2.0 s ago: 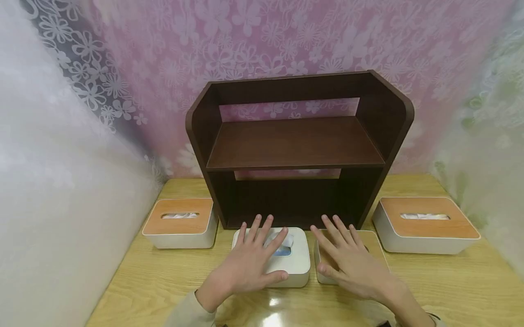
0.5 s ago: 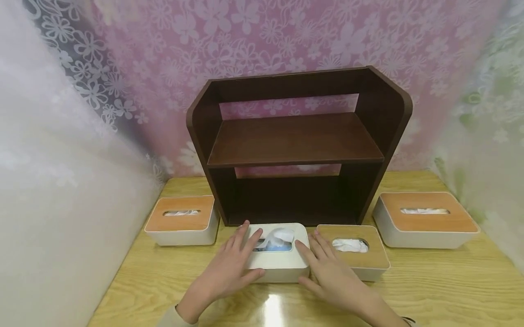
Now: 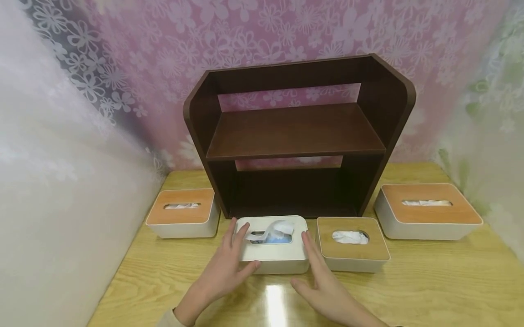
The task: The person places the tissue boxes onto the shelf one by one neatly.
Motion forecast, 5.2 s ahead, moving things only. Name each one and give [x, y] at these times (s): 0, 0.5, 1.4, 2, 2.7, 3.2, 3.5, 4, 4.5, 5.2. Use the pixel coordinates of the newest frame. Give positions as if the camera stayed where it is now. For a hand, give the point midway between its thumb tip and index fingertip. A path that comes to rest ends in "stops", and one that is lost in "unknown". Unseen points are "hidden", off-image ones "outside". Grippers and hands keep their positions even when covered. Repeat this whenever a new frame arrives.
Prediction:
cream white tissue box: [272, 243] [271, 243] [265, 234] [262, 219] [263, 212] [260, 208] [260, 205] [259, 202] [261, 196] [261, 190]
left hand: [259, 241] [246, 240] [241, 233] [239, 219] [241, 215] [237, 215] [236, 216] [239, 215] [242, 212] [245, 206]
right hand: [302, 253] [308, 247] [299, 234] [295, 219] [299, 222] [297, 222] [296, 218] [292, 216] [291, 213] [290, 206]

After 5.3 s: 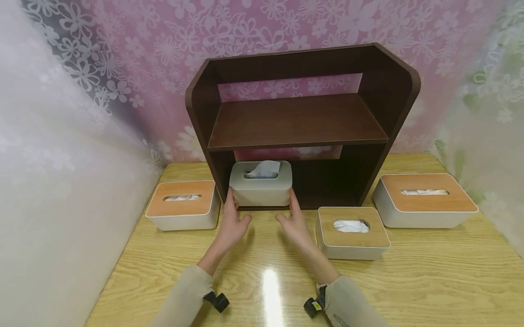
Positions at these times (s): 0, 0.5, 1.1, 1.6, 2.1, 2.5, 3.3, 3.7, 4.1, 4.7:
left hand: [245, 199] [245, 194] [246, 192] [253, 199] [268, 205] [279, 206] [293, 216] [305, 225] [322, 231] [329, 234]
right hand: [290, 199] [290, 194] [289, 192] [289, 199] [293, 203] [302, 200] [327, 189] [347, 196] [380, 209] [391, 230]

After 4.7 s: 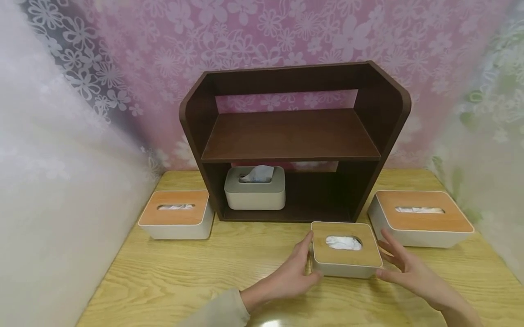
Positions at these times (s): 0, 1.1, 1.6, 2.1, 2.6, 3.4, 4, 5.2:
small tissue box with tan bamboo lid: [346, 249] [344, 249] [337, 242] [328, 230] [322, 221] [322, 217] [322, 214] [320, 206]
left hand: [321, 249] [321, 247] [315, 241] [307, 227] [303, 216] stops
right hand: [384, 247] [371, 250] [363, 242] [353, 230] [349, 222] [350, 222] [351, 222] [350, 216]

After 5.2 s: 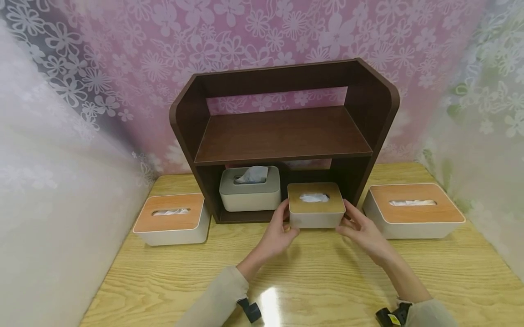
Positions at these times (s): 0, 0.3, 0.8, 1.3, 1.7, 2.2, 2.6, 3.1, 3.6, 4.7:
small tissue box with tan bamboo lid: [315, 204] [315, 203] [314, 198] [314, 193] [313, 190] stops
left hand: [298, 211] [298, 210] [298, 205] [300, 200] [300, 198] [300, 196] [301, 196] [300, 194] [300, 195] [300, 210]
right hand: [345, 213] [345, 210] [343, 204] [342, 199] [341, 196] [340, 192] [340, 192] [340, 191] [340, 192] [322, 205]

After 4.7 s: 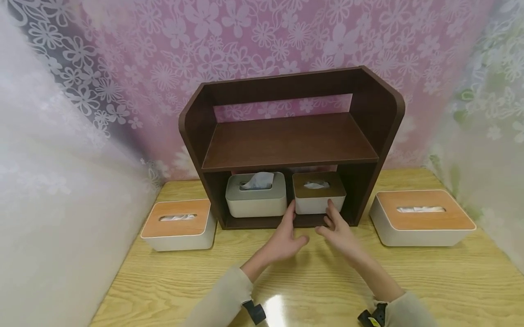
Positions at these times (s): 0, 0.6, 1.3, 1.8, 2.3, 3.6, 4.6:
left hand: [305, 215] [286, 225] [237, 226] [186, 222] [152, 222] [157, 226] [160, 228]
right hand: [327, 211] [293, 223] [260, 233] [239, 240] [227, 235] [213, 234] [210, 226]

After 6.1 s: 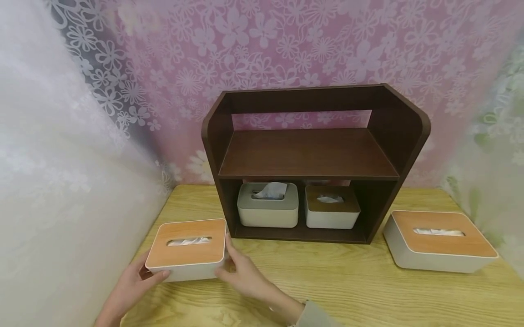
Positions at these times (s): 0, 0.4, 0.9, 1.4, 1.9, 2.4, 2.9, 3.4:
white tissue box with orange wooden lid: [188, 248] [191, 244] [203, 238] [222, 233] [240, 220] [256, 208] [262, 193] [267, 182]
left hand: [172, 256] [168, 252] [178, 248] [194, 247] [206, 237] [217, 225] [221, 209] [228, 192]
right hand: [228, 247] [233, 252] [247, 248] [266, 244] [287, 232] [304, 220] [312, 205] [315, 189]

